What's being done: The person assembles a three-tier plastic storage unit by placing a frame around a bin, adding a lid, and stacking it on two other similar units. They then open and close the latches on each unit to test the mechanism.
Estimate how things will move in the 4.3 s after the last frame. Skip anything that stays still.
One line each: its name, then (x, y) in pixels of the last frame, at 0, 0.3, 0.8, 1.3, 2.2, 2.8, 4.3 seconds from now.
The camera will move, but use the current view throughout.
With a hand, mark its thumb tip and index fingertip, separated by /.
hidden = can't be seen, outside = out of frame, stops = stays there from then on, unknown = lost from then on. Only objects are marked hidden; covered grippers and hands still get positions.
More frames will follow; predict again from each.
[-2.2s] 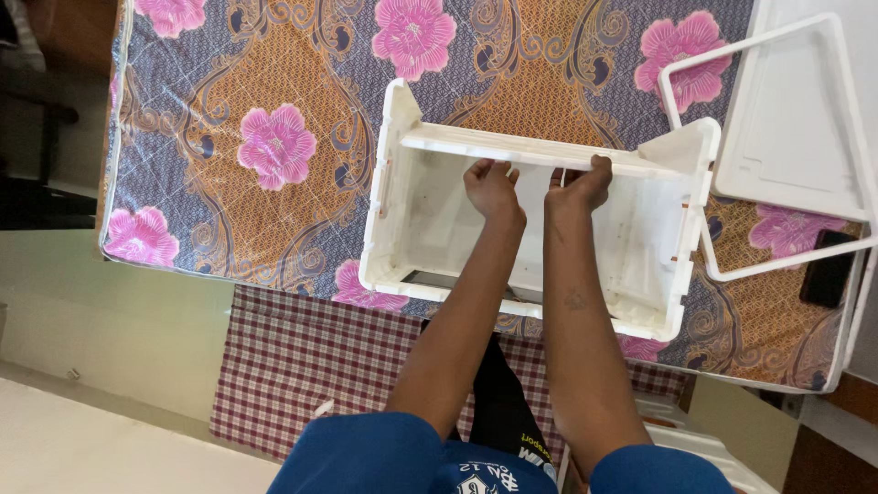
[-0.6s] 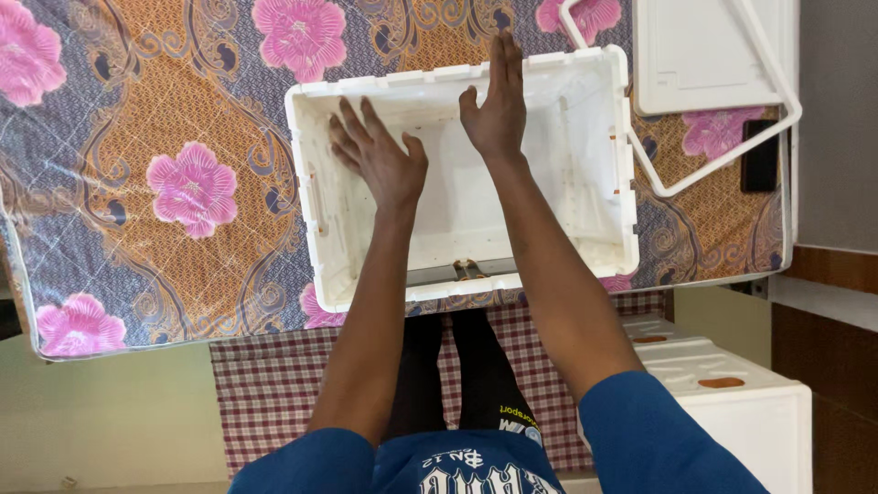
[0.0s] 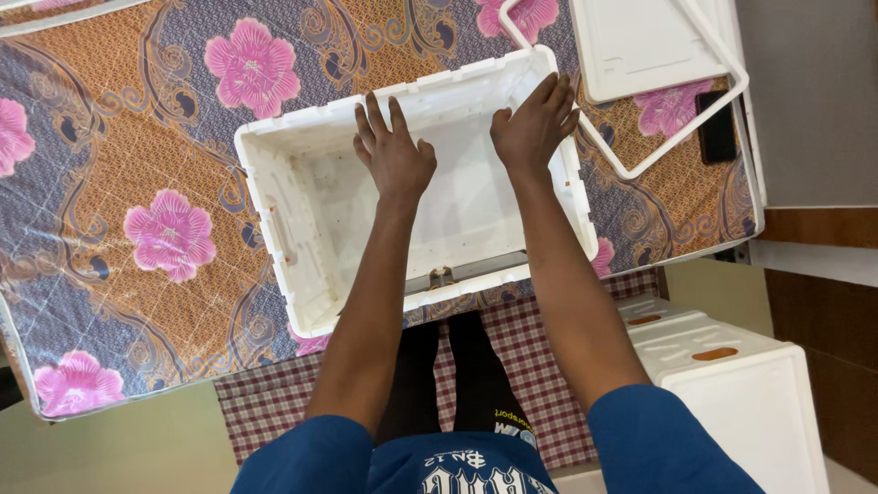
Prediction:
white plastic storage bin: (418, 195) (427, 198) (419, 214) stops
left hand: (420, 145)/(389, 100) (430, 153)/(400, 111) (436, 139)/(438, 108) (460, 175)/(478, 134) (593, 353)/(601, 287) (618, 360)/(620, 291) (637, 164)/(617, 139)
right hand: (509, 111)/(560, 72) (511, 123)/(558, 82) (612, 150)/(637, 132) (698, 262)/(719, 239) (786, 453)/(797, 413) (815, 434)/(823, 396) (745, 197)/(751, 182)

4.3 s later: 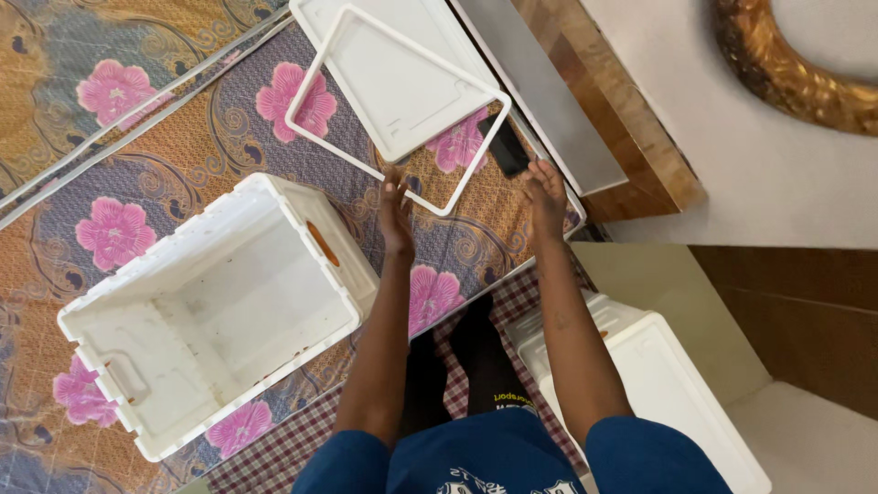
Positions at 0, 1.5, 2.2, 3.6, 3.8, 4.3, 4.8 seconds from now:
white rectangular plastic frame: (398, 111) (435, 91) (444, 91) (327, 171) (312, 190) (306, 215) (305, 254)
left hand: (389, 186)/(389, 166) (393, 183)/(404, 175) (364, 168)/(381, 159) (313, 293)/(297, 271) (313, 316)/(292, 297) (253, 360)/(237, 341) (195, 408)/(168, 399)
right hand: (531, 178)/(541, 161) (477, 149)/(479, 147) (532, 166)/(528, 158) (488, 262)/(508, 229) (488, 262)/(503, 230) (485, 252)/(490, 229) (469, 263)/(475, 240)

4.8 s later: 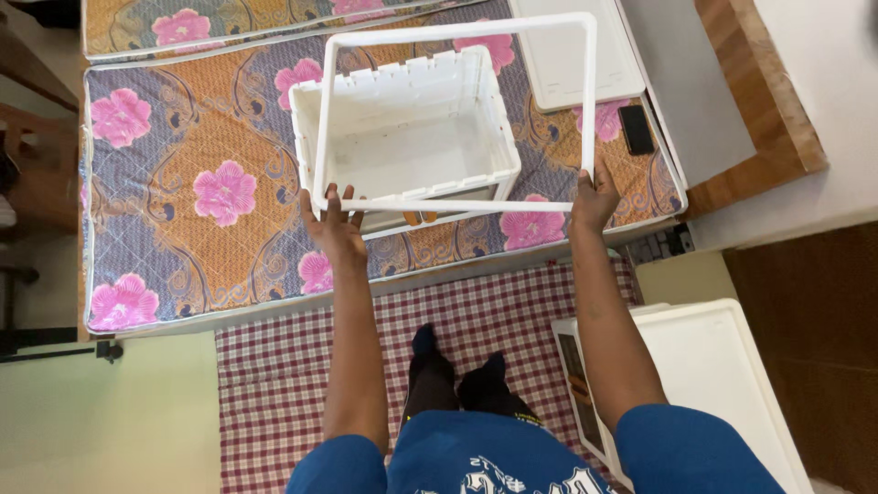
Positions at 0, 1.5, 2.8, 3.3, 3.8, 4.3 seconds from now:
white rectangular plastic frame: (457, 117) (389, 114) (385, 125) (380, 126) (396, 116) (391, 122)
left hand: (335, 195)/(307, 191) (295, 203)/(287, 190) (384, 206)/(391, 194) (382, 209)/(387, 195) (386, 224)/(390, 188) (390, 228)/(388, 191)
right hand: (580, 169)/(591, 151) (504, 151)/(513, 130) (434, 212)/(421, 186) (426, 222)/(417, 184) (412, 223)/(408, 188) (431, 218)/(428, 182)

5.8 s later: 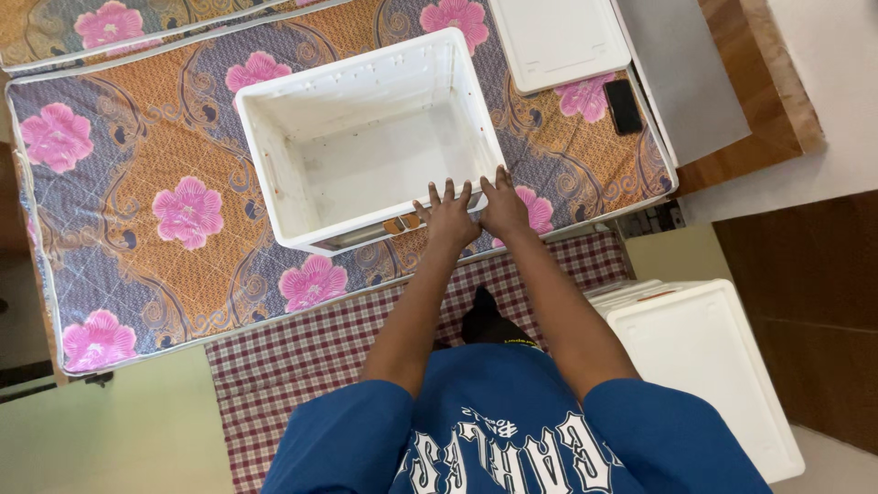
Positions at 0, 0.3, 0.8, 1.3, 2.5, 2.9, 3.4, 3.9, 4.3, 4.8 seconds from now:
white rectangular plastic frame: (370, 137) (367, 144) (363, 153) (367, 157) (369, 149) (369, 139) (355, 128) (349, 126) (353, 121) (358, 118)
left hand: (474, 228)/(467, 183) (477, 225)/(467, 184) (466, 240)/(463, 195) (470, 239)/(462, 204) (436, 159)/(422, 140) (403, 95)/(388, 51) (382, 76)/(376, 35) (380, 71)/(374, 29) (375, 65)/(371, 24) (360, 69)/(370, 29)
right hand: (491, 210)/(481, 176) (486, 216)/(490, 174) (485, 200)/(488, 163) (488, 191)/(487, 156) (469, 137)/(485, 98) (461, 92)/(467, 50) (455, 74)/(457, 35) (451, 71)/(458, 30) (450, 71)/(454, 24) (454, 66)/(453, 20)

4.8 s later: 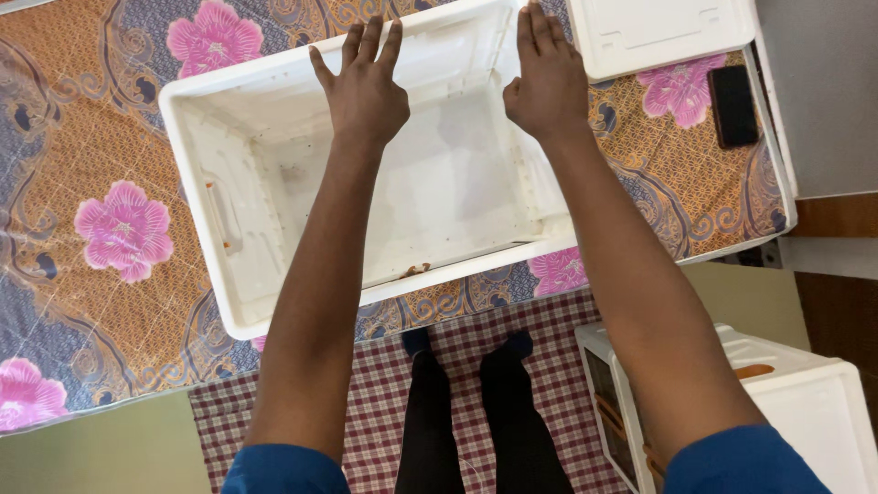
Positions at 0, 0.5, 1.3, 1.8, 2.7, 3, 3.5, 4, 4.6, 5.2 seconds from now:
white plastic storage bin: (373, 165) (373, 165) (373, 165) (373, 165) (412, 185) (409, 217) (409, 253) (428, 255) (531, 256) (600, 358)
white rectangular plastic frame: (373, 162) (389, 142) (357, 115) (368, 125) (408, 195) (409, 235) (408, 277) (434, 276) (545, 269) (612, 367)
left hand: (378, 88)/(395, 24) (323, 98)/(328, 17) (224, 82)/(180, 7) (235, 102)/(186, 25) (223, 176)/(206, 147) (247, 255)/(209, 229) (240, 286)/(211, 268) (260, 324)/(271, 306) (338, 267)/(343, 247) (496, 318)/(499, 270)
right hand: (524, 81)/(530, 9) (529, 65)/outside (532, 62)/outside (515, 64)/outside (578, 139)/(572, 104) (588, 207)/(595, 173) (589, 237)/(599, 214) (612, 273)/(611, 256) (687, 314)/(686, 297) (795, 381)/(759, 340)

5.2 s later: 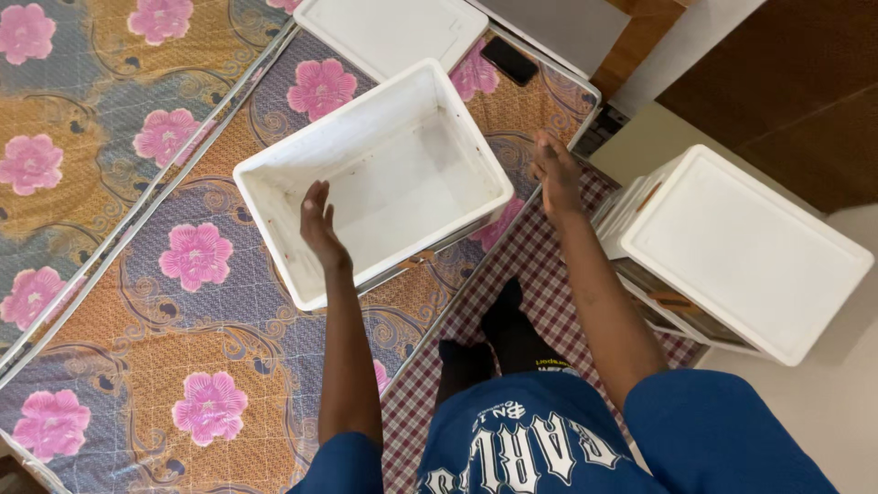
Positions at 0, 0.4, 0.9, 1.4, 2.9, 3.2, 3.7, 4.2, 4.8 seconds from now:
left hand: (308, 202)/(317, 184) (396, 137)/(406, 112) (447, 112)/(466, 90) (459, 75)/(478, 55) outside outside outside outside outside
right hand: (544, 139)/(535, 133) (614, 124)/(598, 113) (647, 116)/(628, 104) (675, 91)/(652, 79) (744, 8)/(711, 5) outside (738, 1)/outside outside outside

